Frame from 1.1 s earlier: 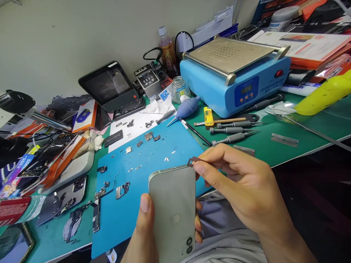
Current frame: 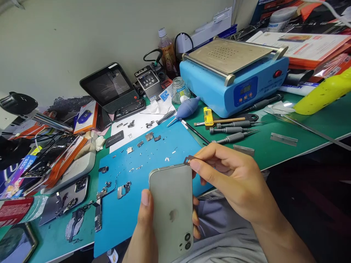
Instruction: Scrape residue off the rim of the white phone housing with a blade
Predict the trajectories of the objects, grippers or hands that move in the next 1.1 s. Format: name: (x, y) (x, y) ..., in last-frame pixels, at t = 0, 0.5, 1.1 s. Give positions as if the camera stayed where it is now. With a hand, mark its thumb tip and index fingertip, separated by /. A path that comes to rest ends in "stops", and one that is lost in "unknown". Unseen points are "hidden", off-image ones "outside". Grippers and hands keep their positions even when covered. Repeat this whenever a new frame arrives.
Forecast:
white iPhone housing: (172, 211) (172, 212) (181, 214)
left hand: (153, 183)/(191, 195) (150, 181)/(194, 193) (154, 177)/(212, 203)
right hand: (188, 158)/(192, 168) (188, 159)/(192, 168) (249, 134)/(205, 144)

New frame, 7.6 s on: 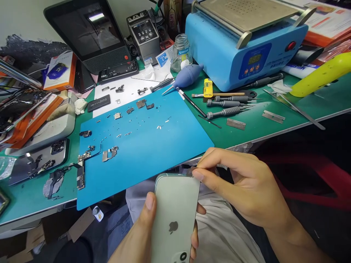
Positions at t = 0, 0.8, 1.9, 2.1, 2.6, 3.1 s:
white iPhone housing: (174, 223) (174, 221) (160, 225) (158, 226) (161, 225) (162, 223)
double-edge razor blade: (188, 171) (185, 170) (179, 172) stops
left hand: (148, 185)/(201, 210) (156, 184)/(199, 206) (149, 184)/(193, 217) (147, 178)/(187, 233) (147, 177)/(194, 207) (148, 175)/(193, 221)
right hand: (192, 169)/(198, 180) (190, 168)/(195, 178) (183, 173)/(184, 177) (180, 174)/(184, 181) (182, 173)/(187, 183) (181, 172)/(185, 180)

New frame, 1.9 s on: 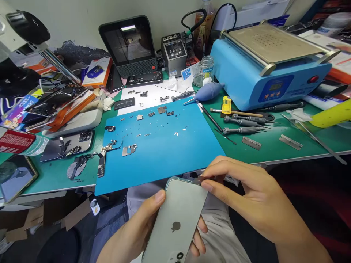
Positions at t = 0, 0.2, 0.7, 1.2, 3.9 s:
white iPhone housing: (177, 224) (173, 225) (173, 225) (175, 223) (183, 218)
double-edge razor blade: (197, 179) (195, 180) (194, 179) (194, 178) (209, 168)
left hand: (170, 184)/(206, 224) (167, 179)/(198, 238) (166, 178)/(204, 216) (166, 176)/(203, 229) (169, 167)/(229, 207)
right hand: (201, 180)/(202, 184) (198, 181)/(201, 188) (199, 180)/(203, 190) (198, 179)/(201, 188) (218, 181)/(216, 204)

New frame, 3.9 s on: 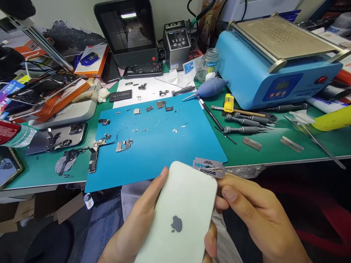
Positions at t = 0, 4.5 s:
white iPhone housing: (179, 221) (176, 147)
double-edge razor blade: (208, 168) (145, 146)
left hand: (166, 165)/(228, 209) (170, 174)/(155, 130)

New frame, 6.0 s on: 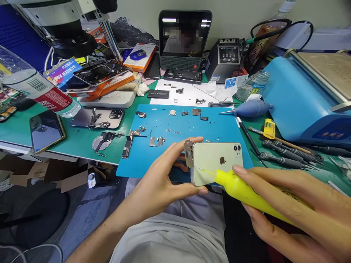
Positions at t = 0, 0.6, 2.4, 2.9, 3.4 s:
white iPhone housing: (218, 163) (218, 163) (197, 166) (208, 163) (202, 162)
double-edge razor blade: (188, 153) (188, 153) (224, 139) (240, 166) (235, 169)
left hand: (210, 195)/(206, 139) (207, 193)/(205, 140) (203, 129)/(209, 155) (237, 151)/(220, 148) (211, 180)/(203, 145)

